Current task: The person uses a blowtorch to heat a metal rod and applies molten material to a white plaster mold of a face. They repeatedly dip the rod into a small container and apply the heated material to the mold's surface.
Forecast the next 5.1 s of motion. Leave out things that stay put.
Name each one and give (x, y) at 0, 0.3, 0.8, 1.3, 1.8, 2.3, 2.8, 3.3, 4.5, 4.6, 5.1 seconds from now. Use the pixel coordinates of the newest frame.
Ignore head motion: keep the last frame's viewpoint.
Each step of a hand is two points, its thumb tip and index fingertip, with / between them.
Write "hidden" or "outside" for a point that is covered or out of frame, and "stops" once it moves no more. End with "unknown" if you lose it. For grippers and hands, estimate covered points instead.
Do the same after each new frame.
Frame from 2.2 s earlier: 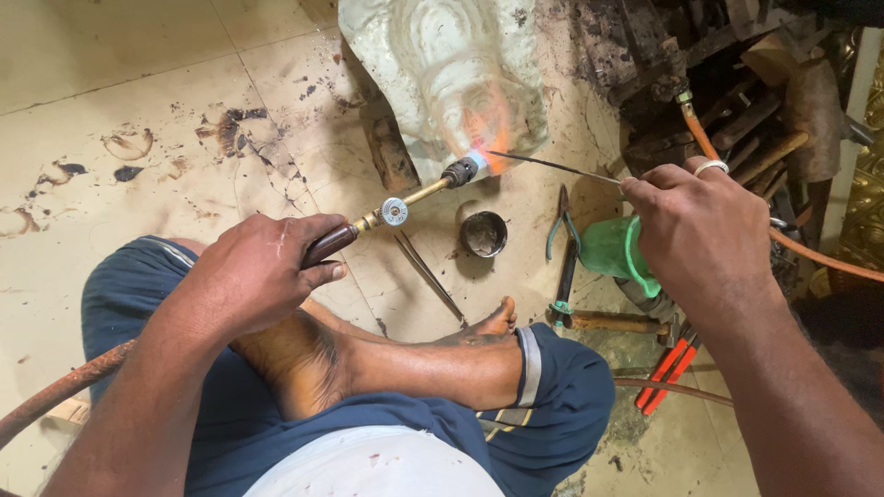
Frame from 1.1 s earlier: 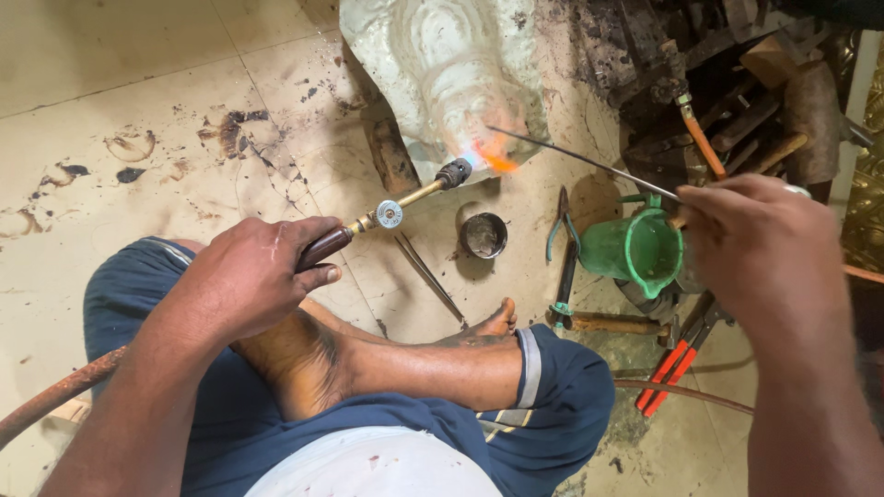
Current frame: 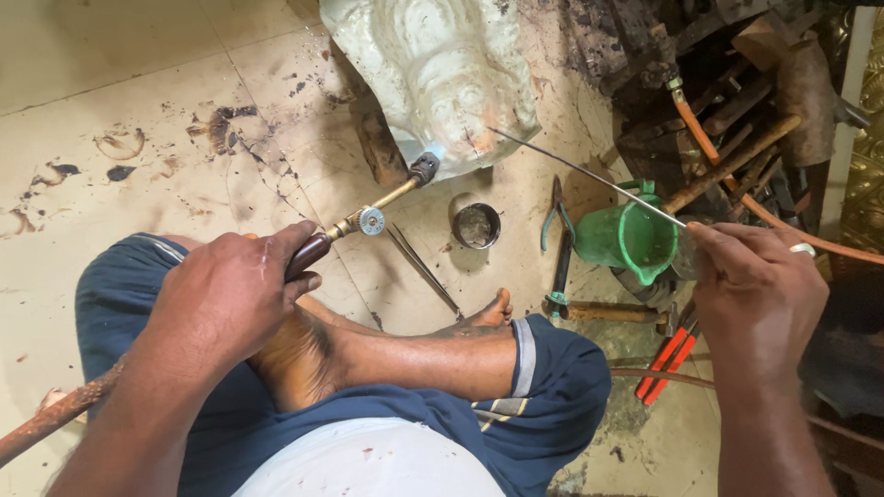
thin metal rod: (588, 173) (579, 172) (565, 165) (564, 162) (562, 160) (562, 160) (567, 155) (576, 159) (566, 164) stops
right hand: (704, 242)/(701, 228) (681, 223)/(680, 215) (680, 203)/(662, 195) (681, 200)/(659, 193) (676, 193)/(656, 188) (681, 200)/(660, 194) (684, 187)/(666, 178) (697, 198)/(679, 188) (683, 198)/(665, 191) stops

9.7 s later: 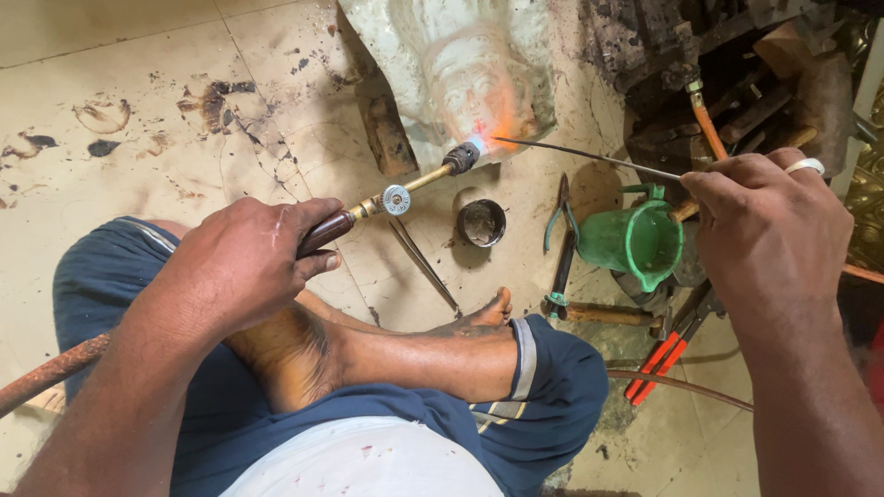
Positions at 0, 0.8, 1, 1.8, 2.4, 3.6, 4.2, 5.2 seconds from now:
thin metal rod: (588, 155) (588, 156) (590, 155) (650, 173) (672, 222) (599, 174) stops
right hand: (711, 192)/(695, 179) (712, 195)/(696, 182) (710, 196)/(696, 180) (786, 248)/(776, 239) (780, 292)/(791, 288) (722, 230)/(712, 228) (713, 229)/(710, 226) (716, 220)/(710, 220)

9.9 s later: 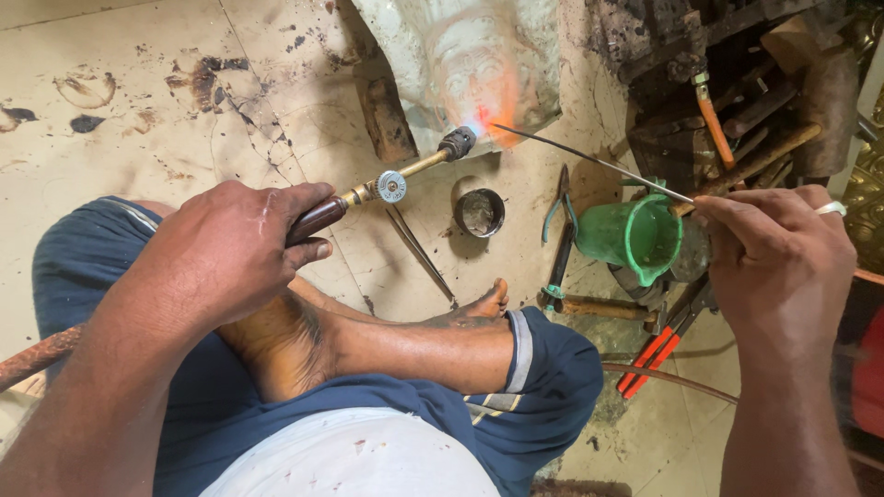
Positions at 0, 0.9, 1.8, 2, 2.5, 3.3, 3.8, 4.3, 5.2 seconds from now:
thin metal rod: (594, 160) (591, 160) (568, 192) (559, 191) (552, 206) (557, 201) (569, 191) (586, 172) (573, 175)
right hand: (713, 210)/(706, 206) (715, 211)/(709, 211) (651, 272)/(652, 264) (641, 278)/(642, 268) (625, 288)/(634, 277) (635, 277)/(641, 268) (651, 280)/(655, 270) (688, 256)/(684, 245) (677, 240)/(669, 234)

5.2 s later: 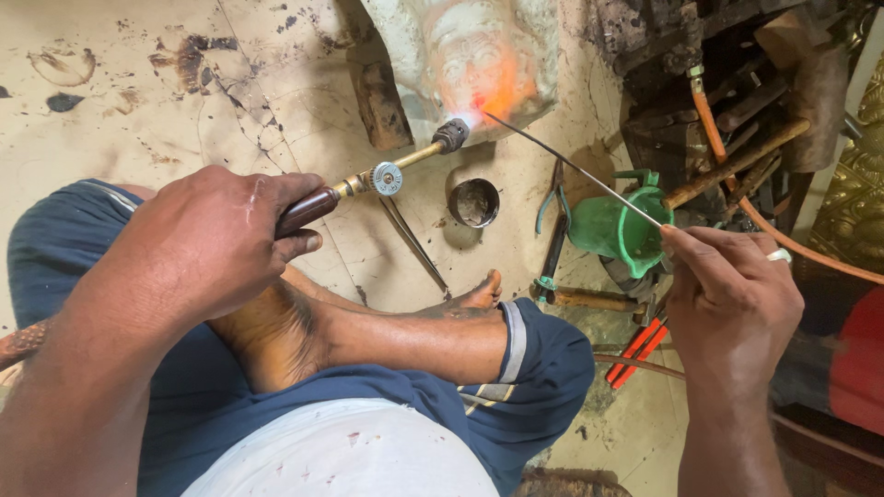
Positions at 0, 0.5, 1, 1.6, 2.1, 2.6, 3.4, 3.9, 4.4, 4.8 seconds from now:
thin metal rod: (576, 167) (574, 167) (575, 172) (561, 187) (554, 191) (554, 192) (558, 192) (559, 193) (564, 193) (572, 200)
left hand: (307, 246)/(313, 187) (307, 245)/(313, 187) (302, 246)/(314, 189) (310, 244)/(312, 186) (314, 245)/(314, 191) (310, 248)/(313, 191) (299, 248)/(312, 189) (299, 248)/(312, 186) (292, 254)/(307, 189) (286, 256)/(307, 195)
right hand: (678, 235)/(671, 229) (673, 238)/(668, 225) (671, 245)/(668, 232) (637, 275)/(635, 263) (628, 285)/(627, 269) (628, 286)/(628, 271) (631, 285)/(631, 268) (631, 285)/(633, 266) (637, 286)/(637, 268) (653, 308)/(653, 293)

